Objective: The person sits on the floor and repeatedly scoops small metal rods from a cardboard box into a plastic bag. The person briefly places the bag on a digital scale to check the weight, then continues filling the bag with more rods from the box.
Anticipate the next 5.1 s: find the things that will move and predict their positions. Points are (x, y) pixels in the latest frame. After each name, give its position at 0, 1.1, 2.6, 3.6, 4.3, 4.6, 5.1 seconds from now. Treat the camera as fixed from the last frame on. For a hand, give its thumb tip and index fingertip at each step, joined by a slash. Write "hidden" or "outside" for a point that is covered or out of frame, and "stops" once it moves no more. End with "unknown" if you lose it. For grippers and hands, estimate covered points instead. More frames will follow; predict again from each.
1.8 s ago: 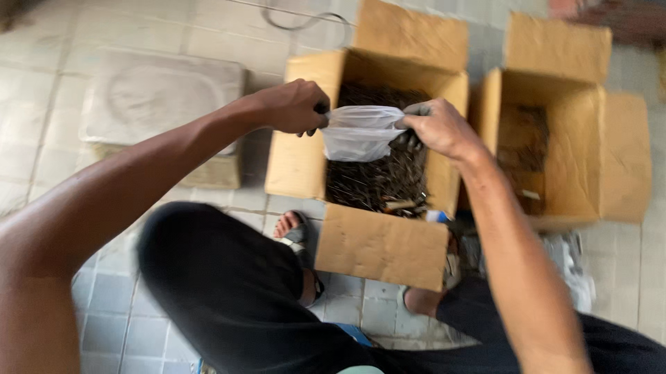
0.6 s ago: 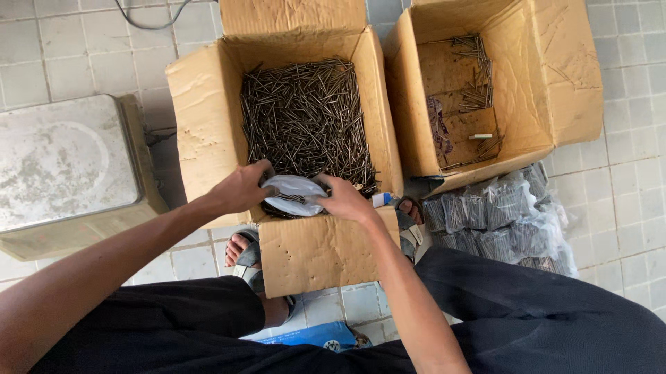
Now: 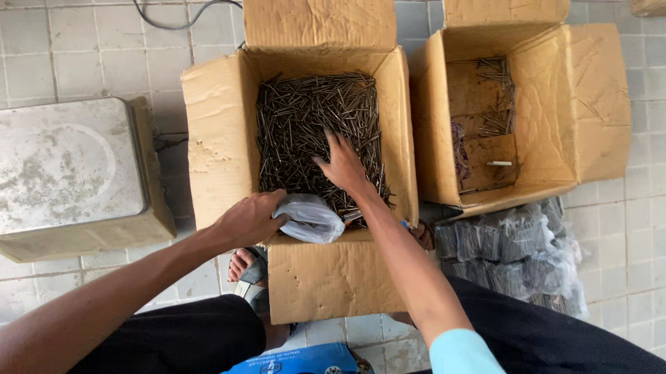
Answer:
translucent white plastic bag: (309, 218) (305, 217) (330, 252) stops
handful of small metal rods: hidden hidden (380, 178) (384, 171) (385, 176) (376, 178) (365, 173)
left hand: (286, 224)/(286, 208) (285, 220)/(283, 210) (374, 220)/(370, 151) (366, 192)/(364, 167) (361, 196)/(354, 198) (337, 188)/(334, 186) (346, 189)/(347, 179)
right hand: (316, 162)/(326, 134) (310, 152)/(310, 139) (379, 176)/(377, 167) (387, 174)/(381, 167) (383, 167)/(382, 163) (380, 171)/(378, 168) (362, 178)/(358, 171)

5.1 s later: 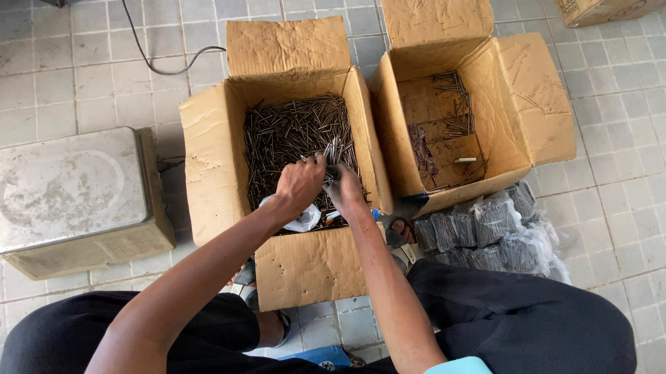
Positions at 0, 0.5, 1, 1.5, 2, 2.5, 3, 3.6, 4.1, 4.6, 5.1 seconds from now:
handful of small metal rods: (332, 164) (333, 166) (326, 166) (353, 159) (330, 163) (330, 154) (327, 153) (325, 174) (290, 185) (287, 206) (288, 212)
left hand: (315, 176)/(318, 170) (320, 163)/(314, 173) (317, 158)/(312, 161) (332, 186)/(335, 188) (314, 179)/(317, 158) (313, 151)/(333, 163) (315, 156)/(331, 167) (297, 211)/(302, 180) (279, 206)/(280, 196) (280, 210)/(282, 197) (281, 220)/(282, 201)
right hand: (331, 169)/(328, 164) (328, 160)/(326, 160) (322, 169)/(323, 165) (356, 151)/(350, 148) (328, 159)/(325, 154) (328, 151)/(325, 146) (317, 154)/(320, 150) (307, 170)/(330, 163) (287, 195)/(292, 173) (299, 216)/(289, 212) (276, 220)/(280, 211)

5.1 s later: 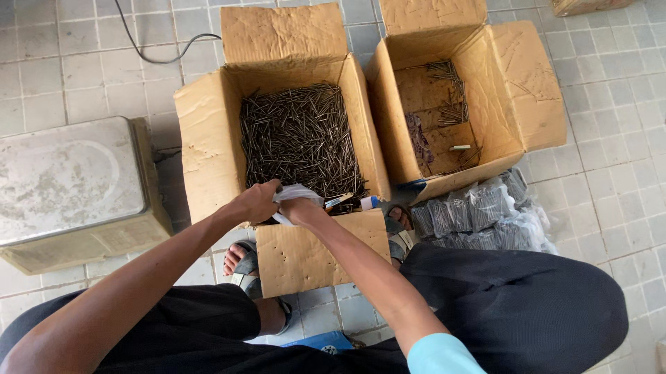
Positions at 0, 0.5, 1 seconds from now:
right hand: (276, 208)/(280, 199) (314, 215)/(318, 183) (311, 192)/(311, 188)

